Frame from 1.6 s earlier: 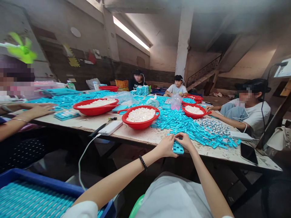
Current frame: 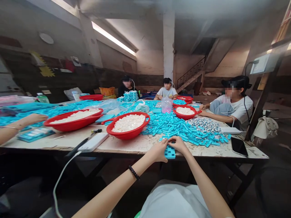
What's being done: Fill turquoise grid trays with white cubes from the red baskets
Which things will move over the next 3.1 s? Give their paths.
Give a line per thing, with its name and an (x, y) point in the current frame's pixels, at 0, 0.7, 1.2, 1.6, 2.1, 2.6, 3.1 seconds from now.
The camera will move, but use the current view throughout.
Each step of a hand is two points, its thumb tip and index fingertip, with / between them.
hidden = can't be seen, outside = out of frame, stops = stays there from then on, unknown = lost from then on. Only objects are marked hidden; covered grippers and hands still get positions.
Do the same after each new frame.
left hand: (166, 161)/(171, 140) (165, 161)/(169, 140) (166, 160)/(171, 142) (167, 156)/(169, 140) stops
right hand: (168, 143)/(167, 142) (169, 142)/(167, 142) (169, 142)/(167, 141) (169, 139)/(168, 139) (168, 138)/(168, 135) (167, 135)/(168, 135) (164, 137)/(168, 134)

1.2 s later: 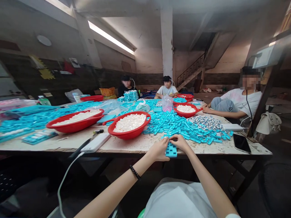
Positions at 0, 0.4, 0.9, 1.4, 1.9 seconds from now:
right hand: (170, 141)/(168, 140) (170, 138)/(169, 138) (169, 137)/(169, 134) (167, 134)/(169, 133) (165, 136)/(168, 133)

